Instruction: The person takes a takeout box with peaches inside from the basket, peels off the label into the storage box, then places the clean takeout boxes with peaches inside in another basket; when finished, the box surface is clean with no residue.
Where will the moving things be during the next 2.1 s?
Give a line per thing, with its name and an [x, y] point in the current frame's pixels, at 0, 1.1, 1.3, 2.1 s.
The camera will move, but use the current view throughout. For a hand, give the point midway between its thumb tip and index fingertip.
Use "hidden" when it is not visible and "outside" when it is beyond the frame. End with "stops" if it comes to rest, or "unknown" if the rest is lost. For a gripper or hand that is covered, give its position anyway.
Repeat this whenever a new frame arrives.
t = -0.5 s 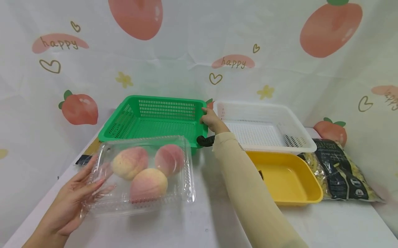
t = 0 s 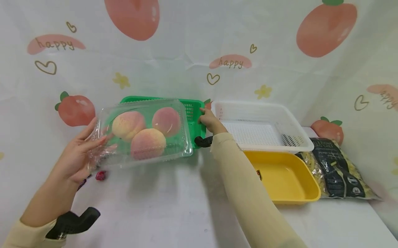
clear plastic takeout box with three peaches: [143, 134] [159, 113] [160, 114] hidden
left hand: [96, 127] [133, 98] [135, 99] unknown

